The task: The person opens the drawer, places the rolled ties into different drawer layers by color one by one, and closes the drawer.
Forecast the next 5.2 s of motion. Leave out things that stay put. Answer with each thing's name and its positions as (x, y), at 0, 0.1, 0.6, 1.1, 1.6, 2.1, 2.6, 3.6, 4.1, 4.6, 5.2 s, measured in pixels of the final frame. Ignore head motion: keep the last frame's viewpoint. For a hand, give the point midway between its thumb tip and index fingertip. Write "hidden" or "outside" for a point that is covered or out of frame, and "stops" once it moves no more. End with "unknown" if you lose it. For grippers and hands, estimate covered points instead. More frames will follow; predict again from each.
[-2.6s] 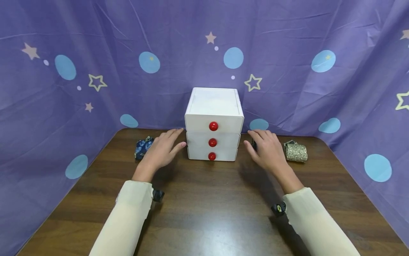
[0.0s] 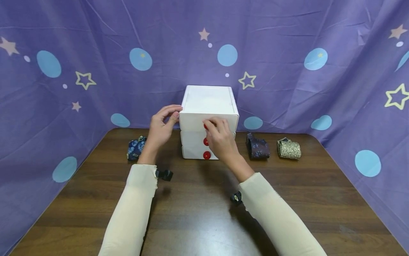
white drawer with red knob: (209, 122) (209, 122) (209, 123) (209, 123) (209, 124) (210, 126) (209, 128) (209, 131) (210, 132) (209, 134) (209, 136)
right hand: (201, 125) (201, 125) (201, 125) (202, 126) (202, 127) (202, 129) (202, 130) (202, 134) (202, 136) (202, 138) (202, 139)

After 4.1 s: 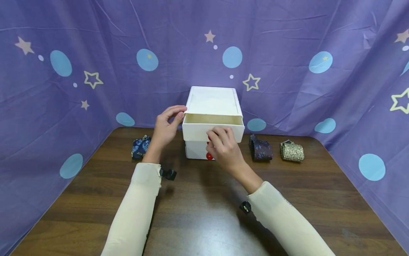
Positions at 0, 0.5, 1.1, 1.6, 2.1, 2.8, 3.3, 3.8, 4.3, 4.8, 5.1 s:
white drawer with red knob: (213, 132) (213, 134) (213, 136) (213, 137) (214, 138) (213, 141) (213, 144) (213, 147) (213, 150) (213, 153) (213, 155)
right hand: (206, 136) (206, 138) (206, 139) (206, 140) (206, 141) (206, 144) (206, 146) (206, 149) (205, 153) (204, 155) (204, 157)

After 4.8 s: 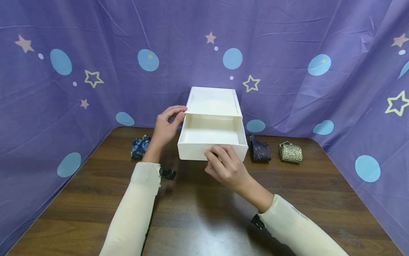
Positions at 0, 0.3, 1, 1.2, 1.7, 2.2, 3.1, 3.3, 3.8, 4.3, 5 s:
white drawer with red knob: (213, 152) (213, 154) (212, 159) (212, 160) (212, 163) (212, 165) stops
right hand: (204, 154) (204, 157) (204, 163) (204, 164) (203, 167) (203, 169) (202, 173) (200, 174) (212, 156) (246, 130) (271, 129)

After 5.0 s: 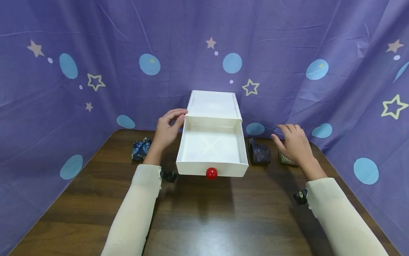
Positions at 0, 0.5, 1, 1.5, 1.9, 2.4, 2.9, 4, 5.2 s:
rolled green patterned tie: (290, 156) (290, 155) (289, 154) (289, 154) (290, 153) (290, 152) (295, 148) (298, 129) (277, 124)
right hand: (271, 131) (278, 147) (279, 155) (281, 155) (282, 154) (282, 153) (286, 149) (289, 130) (267, 122)

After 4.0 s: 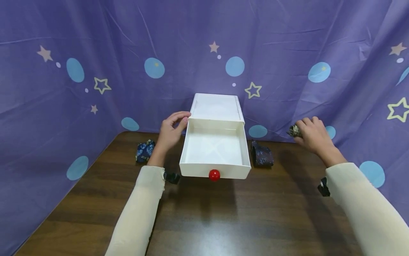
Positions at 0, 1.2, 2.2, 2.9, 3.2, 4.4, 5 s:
rolled green patterned tie: (300, 132) (278, 125) (255, 126) (230, 135) (222, 136) (215, 140) (214, 143)
right hand: (292, 132) (269, 124) (248, 127) (224, 138) (216, 137) (207, 141) (203, 147)

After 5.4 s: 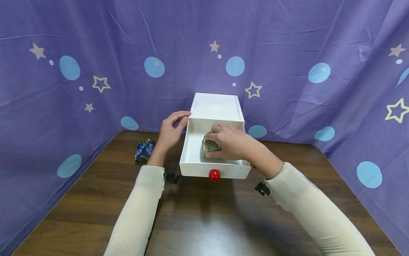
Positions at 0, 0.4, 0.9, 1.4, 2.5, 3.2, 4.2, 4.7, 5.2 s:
white drawer with red knob: (215, 171) (215, 171) (215, 171) (215, 171) (215, 171) (215, 171) (216, 167) (216, 164) (216, 161)
right hand: (202, 149) (203, 148) (203, 143) (200, 150) (199, 181) (205, 181) (207, 175) (207, 171) (206, 169)

